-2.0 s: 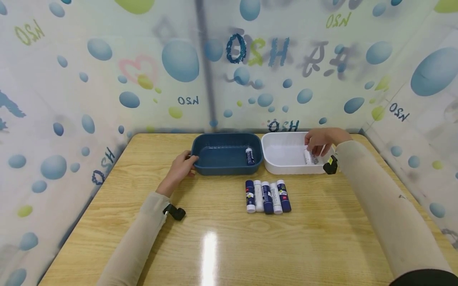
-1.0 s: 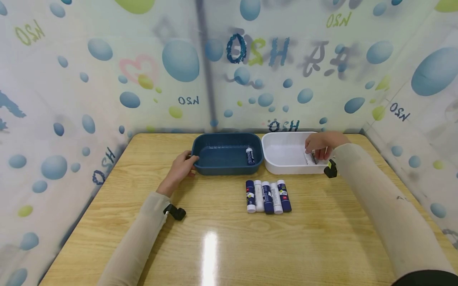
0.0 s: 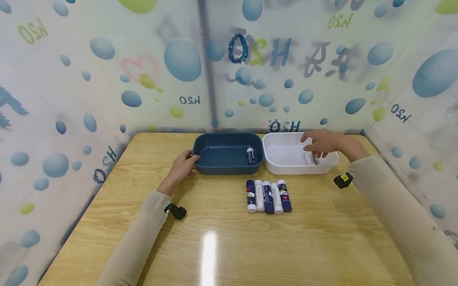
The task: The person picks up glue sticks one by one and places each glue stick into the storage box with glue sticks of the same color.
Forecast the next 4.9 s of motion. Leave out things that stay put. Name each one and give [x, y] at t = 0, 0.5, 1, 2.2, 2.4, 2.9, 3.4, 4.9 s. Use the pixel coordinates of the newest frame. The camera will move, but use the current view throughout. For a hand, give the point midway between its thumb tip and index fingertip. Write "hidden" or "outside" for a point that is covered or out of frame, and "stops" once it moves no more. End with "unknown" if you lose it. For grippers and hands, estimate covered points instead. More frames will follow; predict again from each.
dark blue glue stick with colorful label: [284, 195] [284, 195] [284, 195] [288, 197] [290, 198] [291, 198] [294, 198] [295, 194]
right hand: [298, 147] [290, 168] [283, 184] [280, 190] [281, 190] stops

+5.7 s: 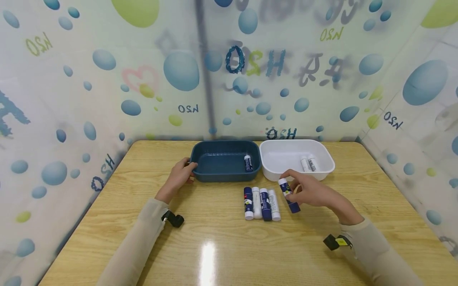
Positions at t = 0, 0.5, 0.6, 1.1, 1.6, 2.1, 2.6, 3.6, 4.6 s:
dark blue glue stick with colorful label: [289, 195] [287, 193] [287, 192] [280, 176] [260, 152] [248, 142] [244, 147] [242, 159] [241, 164]
right hand: [279, 189] [278, 186] [277, 185] [271, 169] [252, 146] [240, 137] [237, 142] [234, 154] [238, 155]

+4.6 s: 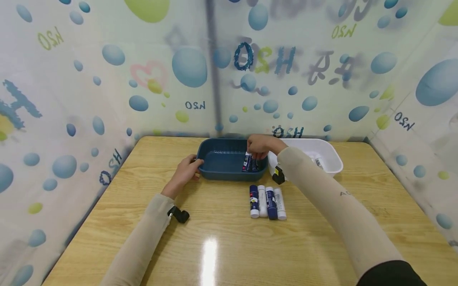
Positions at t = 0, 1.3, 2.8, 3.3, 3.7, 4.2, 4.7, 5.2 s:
right hand: [244, 153] [251, 148] [275, 189] [273, 196] [272, 196] [273, 196] stops

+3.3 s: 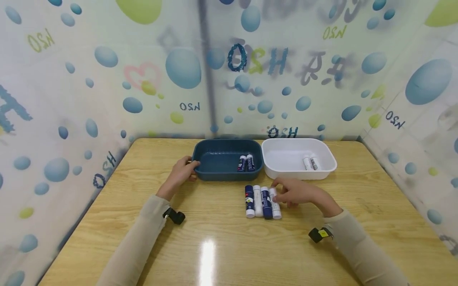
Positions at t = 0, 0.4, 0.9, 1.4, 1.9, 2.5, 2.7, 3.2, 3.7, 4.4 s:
white glue stick: [275, 204] [275, 204] [276, 204] [280, 203] [282, 203] [283, 202] [284, 202] [285, 202] [286, 198] [289, 191]
right hand: [268, 195] [267, 196] [268, 196] [270, 195] [271, 195] [273, 195] [272, 196] [273, 195] [274, 191] [278, 184]

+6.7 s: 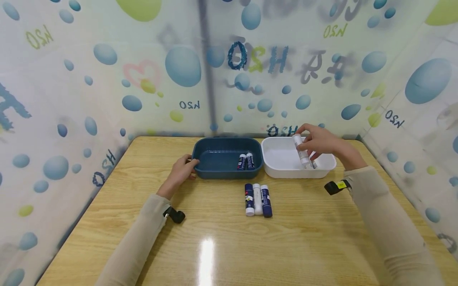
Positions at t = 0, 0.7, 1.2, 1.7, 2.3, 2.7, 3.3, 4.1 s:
white glue stick: [301, 149] [301, 141] [299, 148] [300, 156] [299, 159] stops
right hand: [292, 141] [292, 134] [291, 141] [290, 147] [289, 150] [290, 152] [292, 155] [294, 157]

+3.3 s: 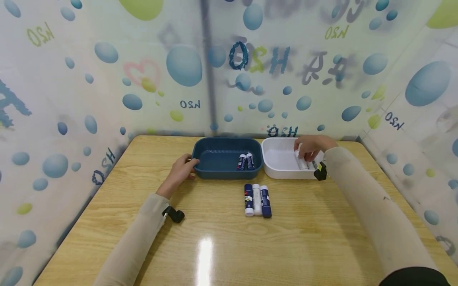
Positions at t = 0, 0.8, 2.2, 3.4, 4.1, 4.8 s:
right hand: [292, 155] [294, 158] [281, 152] [256, 190] [255, 193] [257, 194]

